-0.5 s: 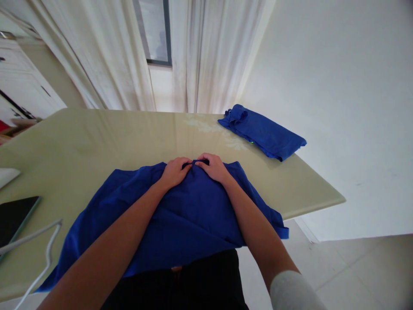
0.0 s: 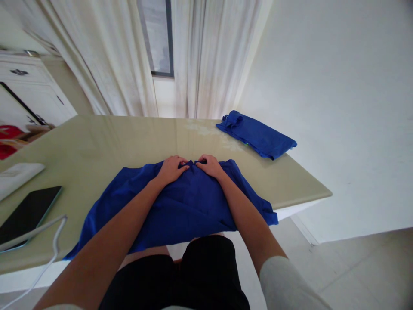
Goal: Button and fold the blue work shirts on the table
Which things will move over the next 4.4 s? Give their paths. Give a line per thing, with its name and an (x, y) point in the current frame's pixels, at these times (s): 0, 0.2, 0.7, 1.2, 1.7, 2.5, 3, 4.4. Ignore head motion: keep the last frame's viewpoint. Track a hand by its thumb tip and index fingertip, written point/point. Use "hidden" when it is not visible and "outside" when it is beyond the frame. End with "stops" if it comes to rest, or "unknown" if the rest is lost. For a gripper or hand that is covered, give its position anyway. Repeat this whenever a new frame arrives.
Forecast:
royal blue work shirt: (181, 205) (181, 202) (183, 202) (175, 202) (177, 195) (182, 191) (173, 184) (159, 188)
left hand: (188, 166)/(187, 163) (188, 163)/(188, 162) (192, 164)/(191, 161) (155, 172)/(148, 169) (151, 164)/(146, 164) (157, 166)/(155, 159) (163, 182)/(167, 169) (137, 173)/(135, 163)
right hand: (196, 164)/(197, 164) (196, 163)/(197, 164) (198, 162)/(198, 161) (197, 162)/(206, 168) (223, 160)/(231, 164) (234, 158)/(235, 160) (248, 200)/(248, 204) (247, 238)/(255, 247)

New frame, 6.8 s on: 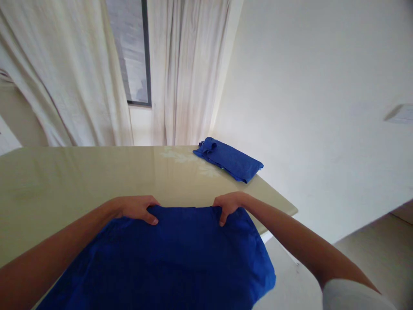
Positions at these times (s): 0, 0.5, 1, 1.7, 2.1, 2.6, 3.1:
royal blue work shirt: (174, 258) (254, 162) (237, 162) stops
left hand: (157, 225)/(159, 223) (232, 178)/(229, 175) (184, 184)/(183, 177) (190, 184)/(185, 171) (190, 183)/(183, 169) (188, 183)/(180, 170) (186, 179)/(181, 176)
right hand: (225, 230)/(218, 223) (226, 131)/(220, 129) (211, 169)/(214, 165) (206, 171)/(207, 165) (206, 170)/(208, 161) (207, 169)/(205, 167) (205, 172)/(206, 167)

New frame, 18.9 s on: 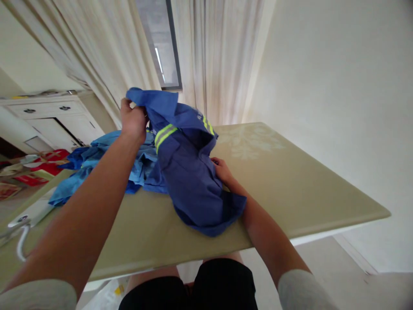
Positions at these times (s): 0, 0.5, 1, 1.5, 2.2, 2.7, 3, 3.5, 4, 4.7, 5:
navy work shirt with reflective stripe: (187, 164) (182, 184) (192, 179) (201, 177) (201, 205) (199, 210) (201, 210) (197, 212) (198, 215) (202, 211) (201, 197)
left hand: (146, 106)/(143, 101) (150, 180)/(146, 180) (113, 143)/(106, 140) (208, 235)/(209, 224) (175, 220)/(179, 211) (187, 180)/(187, 170) (195, 174)/(199, 169) (193, 166)/(195, 170) (191, 165)/(189, 174) (193, 171)/(196, 166) (195, 167)/(196, 163)
right hand: (207, 159)/(205, 160) (202, 169)/(204, 158) (259, 154)/(261, 152) (261, 185)/(263, 182) (247, 197)/(250, 187) (199, 173)/(202, 172) (202, 169)/(201, 168) (197, 171)/(194, 173) (195, 175)/(195, 176) (203, 168)/(204, 167) (202, 171)/(203, 170)

